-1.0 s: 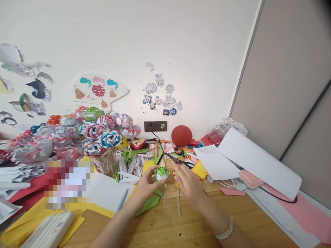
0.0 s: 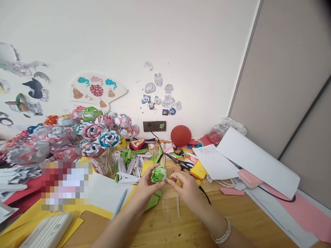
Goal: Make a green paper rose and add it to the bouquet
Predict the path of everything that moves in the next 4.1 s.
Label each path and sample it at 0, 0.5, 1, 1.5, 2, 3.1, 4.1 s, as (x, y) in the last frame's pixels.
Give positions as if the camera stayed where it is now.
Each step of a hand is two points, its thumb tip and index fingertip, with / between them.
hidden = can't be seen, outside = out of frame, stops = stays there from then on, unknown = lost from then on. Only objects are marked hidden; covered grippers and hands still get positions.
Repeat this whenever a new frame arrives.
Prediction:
green and white paper rose: (159, 175) (167, 184) (170, 195) (170, 200) (170, 189) (170, 207) (164, 186)
short thin wooden stick: (171, 180) (176, 174) (174, 177) (175, 178) (173, 182) (174, 184) (176, 175)
left hand: (166, 180)/(160, 165) (159, 172)/(154, 170) (168, 185)/(169, 184) (170, 188)/(166, 190) (168, 186)/(169, 190) (168, 193)/(165, 198) (168, 188)/(164, 175)
right hand: (170, 180)/(169, 182) (175, 174)/(172, 177) (169, 183)/(165, 182) (170, 186)/(171, 188) (170, 185)/(168, 187) (174, 194)/(173, 194) (170, 176)/(170, 176)

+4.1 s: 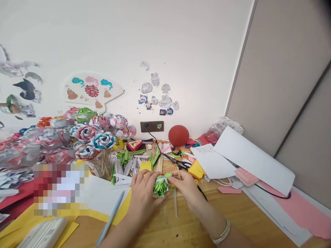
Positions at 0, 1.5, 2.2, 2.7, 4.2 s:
green and white paper rose: (161, 187) (162, 190) (158, 185) (157, 186) (151, 182)
yellow hot glue gun: (175, 174) (175, 174) (176, 177) (177, 172) (173, 185)
short thin wooden stick: (173, 175) (172, 182) (178, 173) (179, 174) hidden
left hand: (165, 189)/(161, 175) (165, 191)/(165, 180) (164, 187)/(159, 176) (163, 186)/(160, 176) (156, 180)/(152, 174)
right hand: (167, 177)/(167, 177) (169, 185)/(162, 181) (181, 180)/(174, 175) (185, 177)/(181, 168) (170, 190)/(172, 178)

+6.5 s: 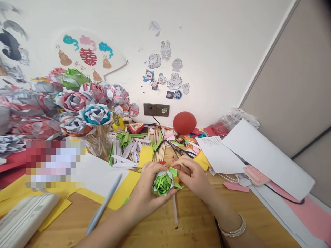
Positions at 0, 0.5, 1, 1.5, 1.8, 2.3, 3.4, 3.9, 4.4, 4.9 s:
short thin wooden stick: (183, 167) (183, 167) (183, 167) (183, 170) (182, 170) (182, 170) (172, 166) (172, 167) (171, 169) (173, 175)
left hand: (171, 187)/(167, 171) (173, 191)/(169, 172) (173, 191)/(169, 172) (176, 197)/(174, 177) (176, 195)/(174, 177) (175, 192)/(175, 176) (168, 183)/(170, 170) (162, 178)/(167, 167) stops
right hand: (176, 170)/(171, 169) (173, 173)/(175, 176) (173, 173)/(175, 177) (173, 179)/(176, 180) (172, 179)/(175, 180) (173, 178)/(176, 182) (173, 170)/(165, 166) (169, 171)/(163, 161) (170, 171)/(167, 164) (171, 173)/(167, 174)

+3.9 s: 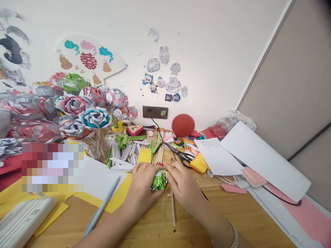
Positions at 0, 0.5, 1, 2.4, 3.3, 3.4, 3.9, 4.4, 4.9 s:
short thin wooden stick: (170, 170) (169, 171) (171, 178) (170, 175) (168, 172) (168, 172) (169, 173) (170, 175) (171, 171)
right hand: (167, 173)/(161, 164) (168, 174)/(165, 167) (169, 175)/(165, 176) (170, 176)/(166, 178) (169, 173)/(164, 175) (169, 173)/(163, 175) (170, 175)/(162, 175) (168, 175)/(163, 177) (169, 173)/(166, 170)

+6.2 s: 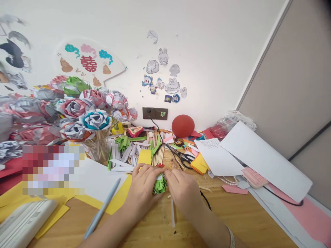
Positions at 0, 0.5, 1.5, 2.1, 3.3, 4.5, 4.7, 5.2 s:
green and white paper rose: (160, 184) (158, 178) (166, 177) (167, 192) (171, 206) (162, 181) (163, 184) (161, 180)
short thin wooden stick: hidden hidden (178, 166) hidden hidden (176, 169) (177, 170) (176, 177)
left hand: (161, 182)/(166, 172) (165, 183)/(162, 168) (166, 186)/(164, 167) (169, 179)/(170, 179) (167, 191)/(163, 193) (166, 187)/(166, 168) (165, 188)/(167, 168) (160, 185)/(164, 169)
right hand: (170, 174)/(164, 175) (178, 167)/(169, 160) (173, 167)/(172, 167) (170, 180)/(170, 180) (171, 192)/(170, 191) (169, 171)/(167, 170) (171, 175)/(169, 173) (171, 178)/(161, 175)

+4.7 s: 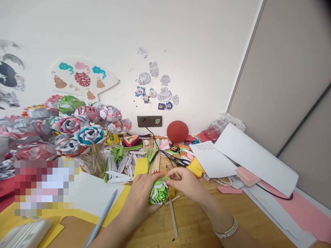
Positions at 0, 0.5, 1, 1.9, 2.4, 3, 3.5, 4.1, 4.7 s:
green and white paper rose: (160, 192) (157, 188) (155, 186) (156, 187) (156, 188) stops
short thin wooden stick: (173, 176) (171, 183) (170, 181) (168, 179) (169, 177) (170, 178) (169, 175) (165, 179) (165, 179)
left hand: (162, 195)/(163, 176) (157, 192)/(160, 176) (158, 189)/(158, 176) (161, 192)/(160, 175) (163, 194)/(161, 177) (164, 194)/(161, 177) stops
right hand: (166, 182)/(165, 180) (167, 184)/(157, 183) (169, 184)/(158, 175) (165, 179)/(161, 181) (165, 178)/(163, 181) (165, 178)/(165, 183) (165, 179)/(165, 182) (168, 183)/(158, 182) (167, 182)/(161, 183)

